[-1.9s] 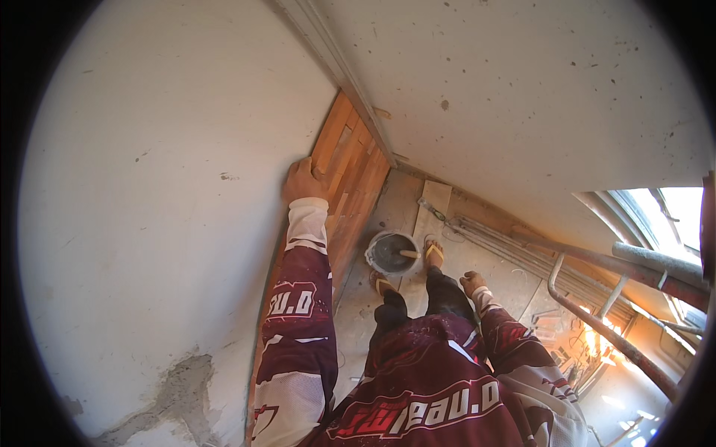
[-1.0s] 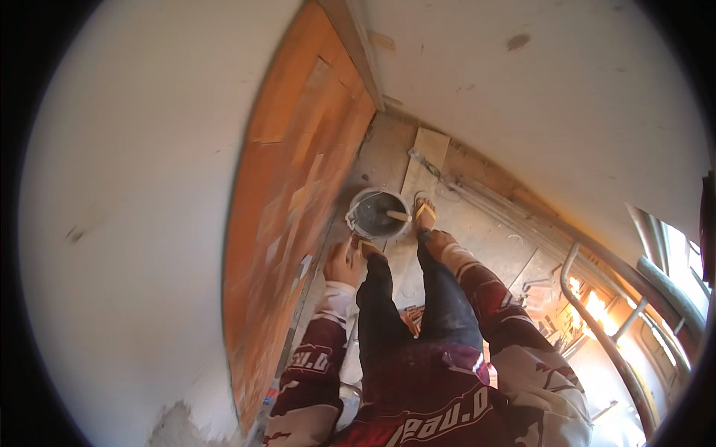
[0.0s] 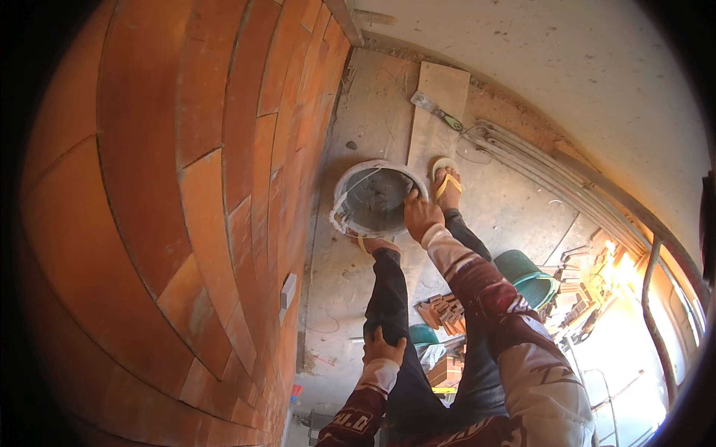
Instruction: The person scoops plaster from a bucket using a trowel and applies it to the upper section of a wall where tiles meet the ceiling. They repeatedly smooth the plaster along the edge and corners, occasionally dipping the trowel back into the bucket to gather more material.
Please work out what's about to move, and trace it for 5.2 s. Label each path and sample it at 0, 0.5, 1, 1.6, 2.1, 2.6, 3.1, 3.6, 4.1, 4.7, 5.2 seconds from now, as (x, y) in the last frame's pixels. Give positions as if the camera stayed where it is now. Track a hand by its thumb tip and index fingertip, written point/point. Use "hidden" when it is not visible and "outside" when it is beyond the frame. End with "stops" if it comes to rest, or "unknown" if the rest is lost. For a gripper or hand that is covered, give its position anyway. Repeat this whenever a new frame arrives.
plaster-coated gray bucket: (378, 200) (378, 200) (387, 191) (410, 252) (424, 312) outside outside outside outside outside outside
wooden-handled trowel: (405, 203) (408, 196) (419, 213) (427, 269) (449, 333) outside outside outside hidden outside hidden
left hand: (404, 340)/(378, 326) (372, 239)/(360, 237) (373, 216)/(365, 217) (371, 283)/(372, 263) (357, 349)/(362, 324) outside outside outside outside outside outside
right hand: (412, 208)/(418, 191) (414, 211)/(417, 194) (440, 238)/(436, 223) (436, 289)/(436, 278) (457, 350)/(464, 331) outside/(465, 446) outside outside unknown

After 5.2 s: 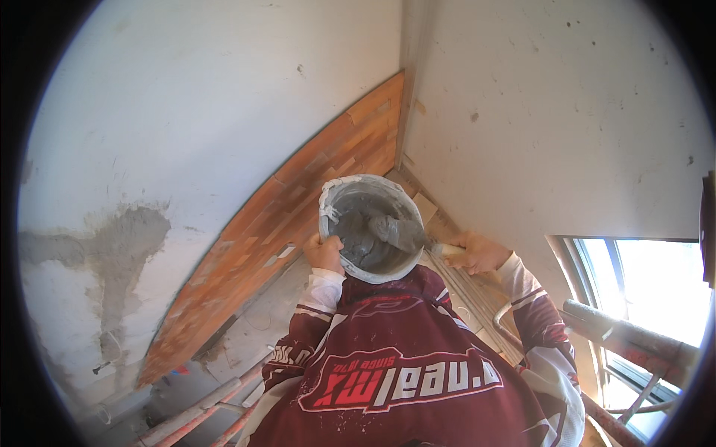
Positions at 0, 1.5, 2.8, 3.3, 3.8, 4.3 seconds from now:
plaster-coated gray bucket: (371, 228) (364, 190) (364, 203) (366, 199) (361, 198) (359, 198)
wooden-handled trowel: (423, 240) (409, 183) (398, 220) (404, 210) (411, 188) (403, 182)
left hand: (338, 240)/(336, 240) (341, 198)/(338, 197) (336, 210)/(334, 206) stops
right hand: (450, 261)/(446, 257) (444, 201)/(450, 198) (434, 229)/(432, 226) (445, 213)/(450, 215) (454, 190)/(455, 191) (445, 186)/(442, 183)

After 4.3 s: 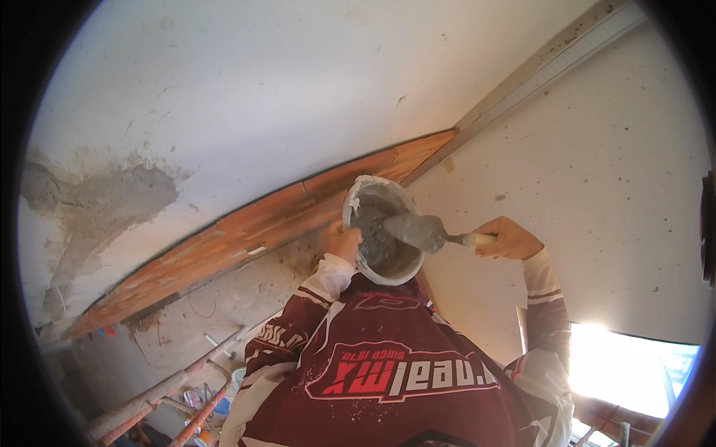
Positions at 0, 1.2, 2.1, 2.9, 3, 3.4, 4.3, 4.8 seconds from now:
plaster-coated gray bucket: (384, 230) (371, 235) (369, 237) (368, 240) stops
wooden-handled trowel: (443, 236) (454, 121) (455, 122) (464, 124) (464, 124) (467, 126) (472, 126) (480, 129)
left hand: (357, 234)/(355, 231) (345, 245)/(342, 239) (342, 245)/(340, 244) (340, 250)/(336, 248) (340, 250)/(336, 248) (339, 251)/(335, 249) stops
right hand: (481, 253)/(475, 248) (504, 136)/(490, 124) (501, 139)/(487, 124) (502, 141)/(494, 130) (502, 141)/(494, 131) (502, 142)/(497, 135) (506, 150)/(499, 136) (510, 159)/(504, 145)

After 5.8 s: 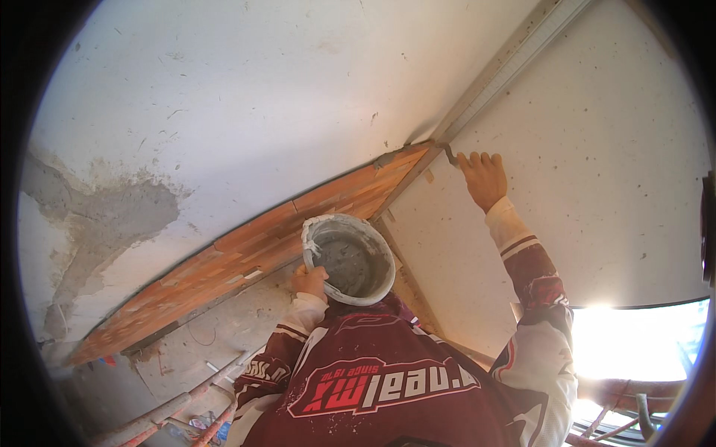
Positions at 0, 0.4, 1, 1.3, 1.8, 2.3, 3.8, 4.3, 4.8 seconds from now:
plaster-coated gray bucket: (349, 259) (348, 259) (349, 259) (348, 260) (348, 261) (348, 261) (347, 261) (362, 262) (369, 265)
wooden-handled trowel: (443, 145) (441, 142) (450, 144) (442, 167) (426, 258) (420, 193) (409, 210) (398, 248) (391, 275)
left hand: (323, 271)/(319, 271) (323, 271)/(320, 269) (321, 272)/(318, 272) (321, 272)/(318, 271) (320, 273)/(317, 271) (321, 273)/(318, 271) (319, 273)/(319, 269) (337, 272)/(337, 266) (343, 271)/(345, 266)
right hand: (472, 169)/(466, 156) (471, 162)/(464, 150) (479, 172)/(472, 157) (465, 207)/(465, 187) (458, 271)/(453, 264) (424, 216)/(429, 207) (431, 238)/(430, 221) (418, 268)/(416, 263) (413, 288)/(412, 285)

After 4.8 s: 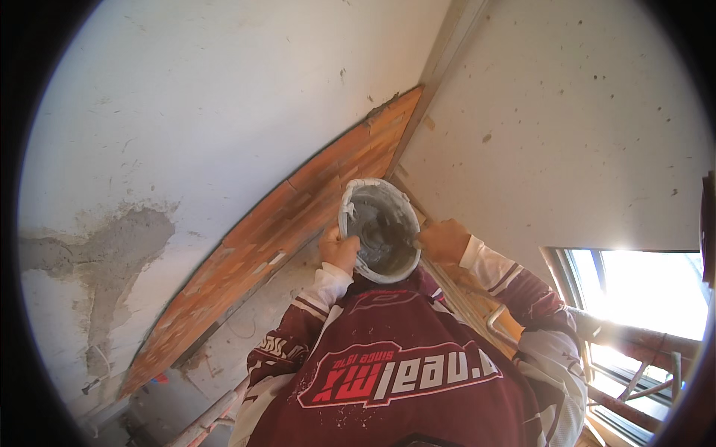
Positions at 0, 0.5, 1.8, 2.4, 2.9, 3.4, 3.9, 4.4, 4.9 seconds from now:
wooden-handled trowel: (406, 237) (400, 253) (407, 236) (424, 225) (412, 226) (399, 223) (416, 210) (442, 83) (431, 70)
right hand: (432, 247)/(431, 244) (426, 263)/(418, 255) (424, 245)/(425, 240) (459, 237)/(449, 227) (420, 234)/(429, 233) (414, 228)/(422, 234) (452, 217)/(445, 214) (480, 102)/(473, 96) (461, 83)/(460, 80)

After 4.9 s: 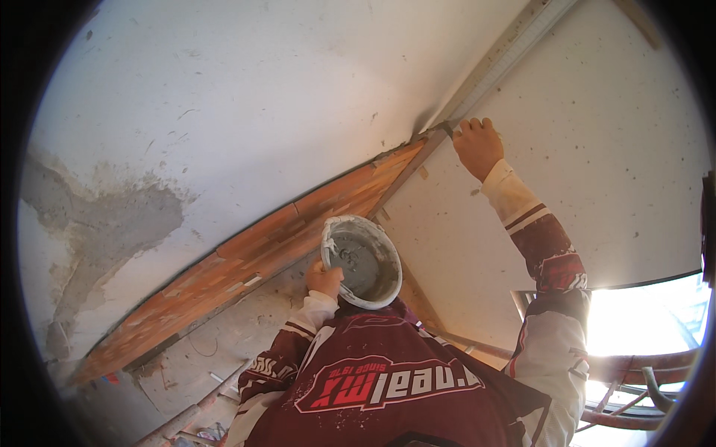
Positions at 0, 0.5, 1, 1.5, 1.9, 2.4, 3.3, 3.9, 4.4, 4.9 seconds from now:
wooden-handled trowel: (443, 126) (442, 127) (442, 129) (438, 128) (438, 128) (435, 129) (429, 134) (438, 136) (448, 173) (405, 237)
left hand: (338, 272)/(337, 262) (337, 272)/(338, 267) (336, 273)/(336, 265) (336, 273)/(336, 265) (335, 273)/(335, 266) (334, 273)/(334, 266) (332, 273)/(331, 269) (333, 273)/(332, 267) (331, 272)/(329, 268) (326, 270)/(324, 268)
right hand: (467, 142)/(466, 139) (462, 144)/(463, 138) (460, 146)/(462, 145) (459, 146)/(460, 145) (458, 146)/(459, 145) (457, 146)/(458, 145) (449, 152)/(450, 150) (459, 156)/(459, 155) (454, 192)/(456, 188) (428, 258)/(430, 253)

